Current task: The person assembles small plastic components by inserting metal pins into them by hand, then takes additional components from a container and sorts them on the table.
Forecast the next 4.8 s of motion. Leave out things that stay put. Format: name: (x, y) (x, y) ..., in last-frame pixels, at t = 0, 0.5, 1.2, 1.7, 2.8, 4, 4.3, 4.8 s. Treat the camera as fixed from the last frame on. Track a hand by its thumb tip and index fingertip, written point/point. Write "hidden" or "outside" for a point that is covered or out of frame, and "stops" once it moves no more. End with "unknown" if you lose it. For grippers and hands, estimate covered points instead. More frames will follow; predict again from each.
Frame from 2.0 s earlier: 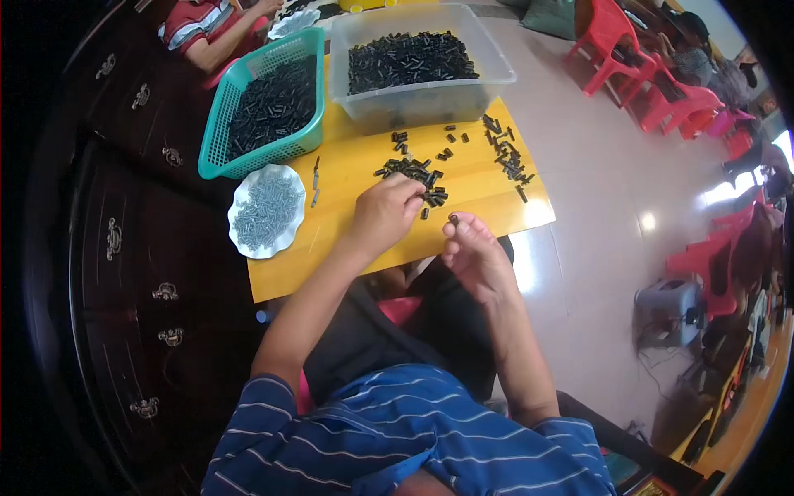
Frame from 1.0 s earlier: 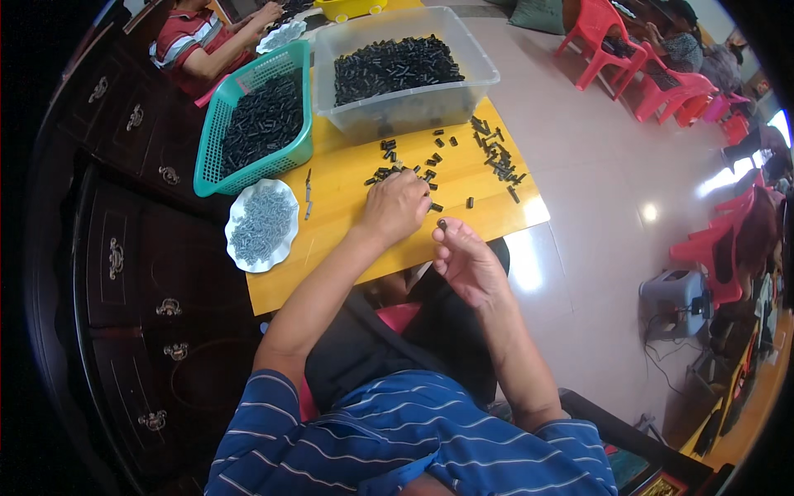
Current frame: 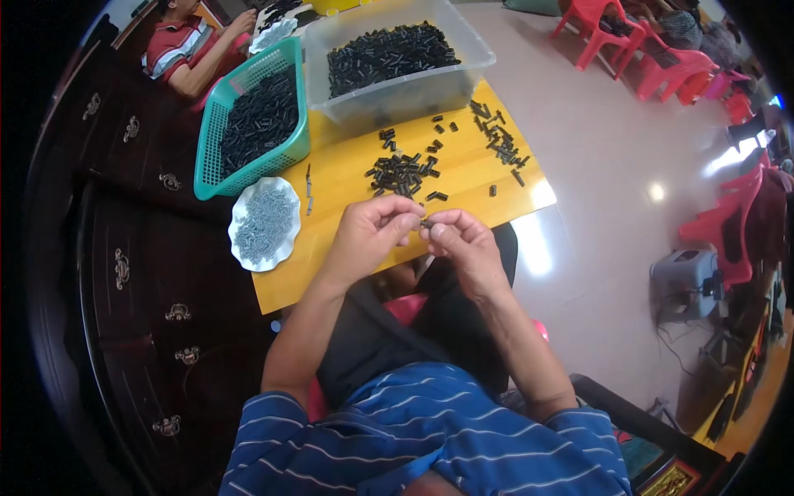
small black plastic tube: (428, 223) (427, 228) (420, 233) (420, 237) (424, 235) hidden hidden (447, 220)
left hand: (414, 213)/(420, 209) (413, 215)/(417, 214) (415, 217)/(417, 221) (417, 228)/(418, 224) (425, 241)/(432, 213) (424, 234)/(434, 213) (417, 236)/(426, 216) (442, 222)/(445, 208)
right hand: (438, 223)/(433, 215) (431, 231)/(433, 221) (427, 236)/(429, 230) (426, 234)/(419, 236) (437, 225)/(421, 228) (435, 216)/(427, 225) (428, 223)/(416, 226) (457, 212)/(440, 215)

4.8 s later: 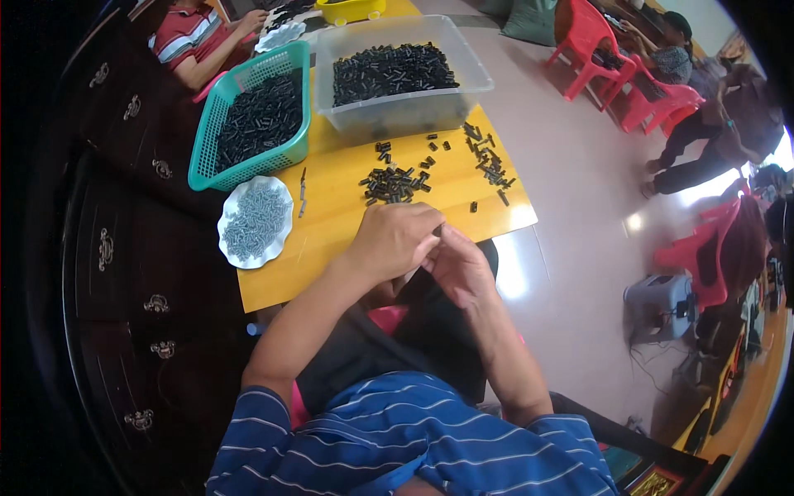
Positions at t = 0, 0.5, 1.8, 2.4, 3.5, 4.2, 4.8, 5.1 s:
light blue plastic stick-shaped case: hidden hidden (539, 246) (336, 193) (211, 244) (270, 394) (259, 261) hidden
left hand: (433, 233)/(437, 219) (429, 242)/(434, 224) (535, 231)/(531, 244) (331, 206)/(339, 199) (212, 245)/(217, 248) (265, 396)/(267, 399) (252, 270)/(257, 272) (248, 256)/(247, 256)
right hand: (448, 224)/(431, 226) (445, 228)/(424, 220) (390, 274)/(387, 250) (390, 279)/(388, 276) (393, 279)/(391, 275) (399, 273)/(400, 270) (417, 258)/(415, 255) (428, 252)/(424, 251)

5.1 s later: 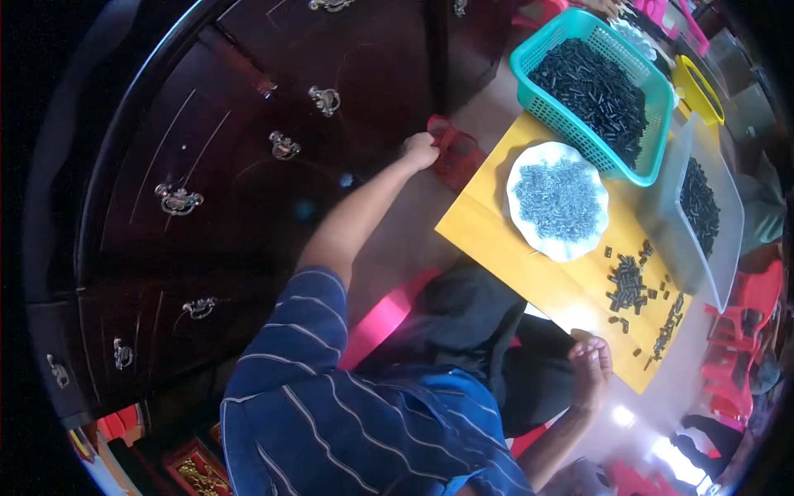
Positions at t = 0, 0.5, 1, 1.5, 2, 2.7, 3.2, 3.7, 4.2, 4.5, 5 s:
red plastic bag: (455, 151) (453, 152) (424, 145) (400, 142) (420, 163) stops
left hand: (437, 146)/(434, 144) (434, 149)/(433, 138) (403, 149)/(393, 151) (399, 153)/(388, 155) (489, 120)/(495, 115) (640, 247)/(641, 245) (639, 252)/(638, 248) (653, 259)/(650, 257) (587, 290)/(590, 285) (589, 286)/(588, 284) (581, 273)/(581, 272)
right hand: (595, 347)/(591, 340) (596, 344)/(590, 337) (591, 346)/(584, 341) (578, 350)/(573, 340) (557, 353)/(555, 343) (534, 343)/(538, 333) (536, 343)/(540, 333) (544, 342)/(549, 339) (573, 344)/(575, 341) (605, 330)/(609, 327) (601, 309)/(602, 312)

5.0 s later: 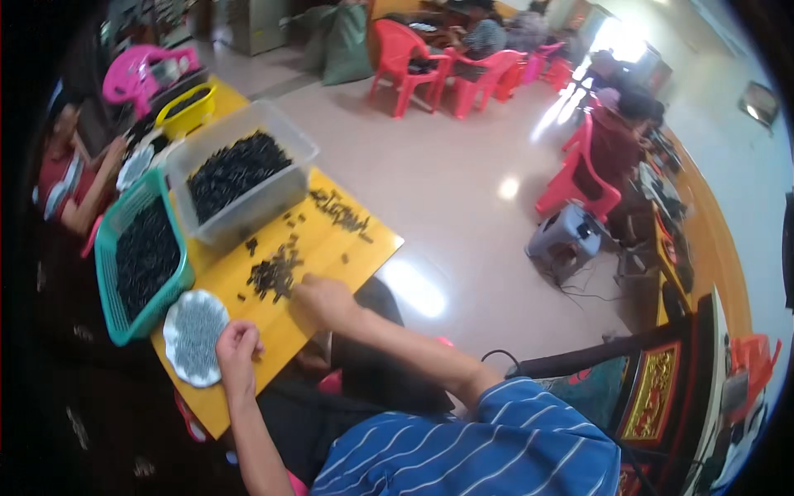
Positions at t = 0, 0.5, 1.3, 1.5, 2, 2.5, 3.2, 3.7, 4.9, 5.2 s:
small black plastic tube: hidden hidden (291, 332) (292, 333) (302, 326) (302, 333) (304, 332) (308, 340) (304, 335) (304, 335)
left hand: (255, 326)/(255, 325) (261, 322)/(259, 320) (278, 329)/(271, 320) (279, 331)/(274, 322) (290, 328)/(282, 313) (289, 329)/(280, 312) (295, 334)/(287, 314) (305, 345)/(300, 326) (254, 276)/(254, 268) (259, 274)/(256, 269)
right hand: (303, 297)/(307, 295) (295, 298)/(301, 295) (295, 330)/(292, 328) (296, 329)/(293, 328) (308, 324)/(304, 320) (307, 328)/(296, 323) (306, 320)/(306, 322) stops

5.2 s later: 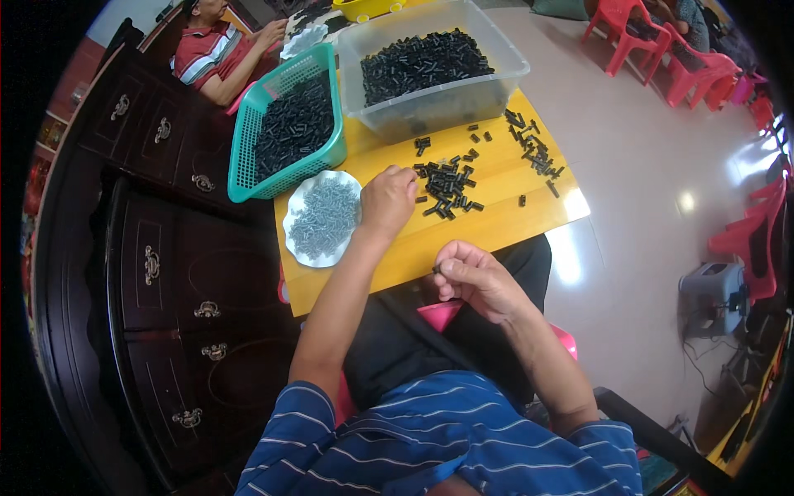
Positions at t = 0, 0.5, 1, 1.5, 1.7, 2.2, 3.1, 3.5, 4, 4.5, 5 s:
small black plastic tube: (437, 268) (446, 253) (438, 255) (436, 259) (434, 260) (434, 263) (436, 271) (432, 271) (425, 271) (428, 251) (421, 261)
small black plastic insert: hidden hidden (424, 250) (420, 254) (426, 258) (429, 262) (430, 267) hidden hidden hidden hidden
left hand: (415, 180)/(414, 174) (419, 238)/(422, 234) (417, 251)/(420, 242) (410, 251)/(414, 245) (416, 258)/(418, 250) (420, 259)/(423, 255) (426, 270)/(432, 253) (424, 269)/(432, 248) (418, 271)/(441, 242) (434, 265)/(437, 233) (432, 261)/(435, 249)
right hand: (447, 258)/(445, 261) (458, 244)/(452, 247) (448, 251)/(444, 250) (446, 255)/(441, 253) (444, 256)/(439, 254) (441, 261)/(439, 260) (448, 261)/(443, 264) (441, 264)/(437, 266) (432, 266)/(427, 268) (442, 246)/(433, 247) (433, 250)/(424, 259)

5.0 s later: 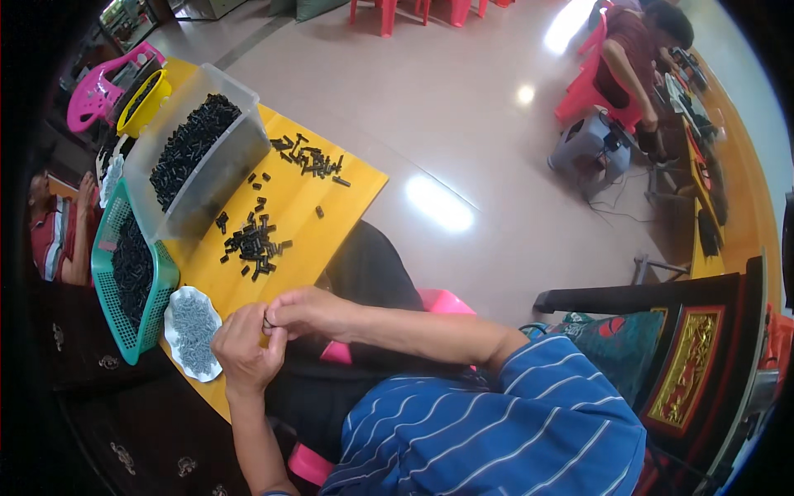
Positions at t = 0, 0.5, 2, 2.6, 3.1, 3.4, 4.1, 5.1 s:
small black plastic tube: (267, 325) (264, 316) (263, 320) (264, 319) hidden hidden hidden (261, 308)
left hand: (274, 319)/(266, 309) (274, 315)/(265, 297) (271, 314)/(265, 296) (273, 314)/(265, 295) (274, 316)/(267, 298) (272, 317)/(267, 297) (272, 313)/(266, 294) (266, 304)/(259, 286)

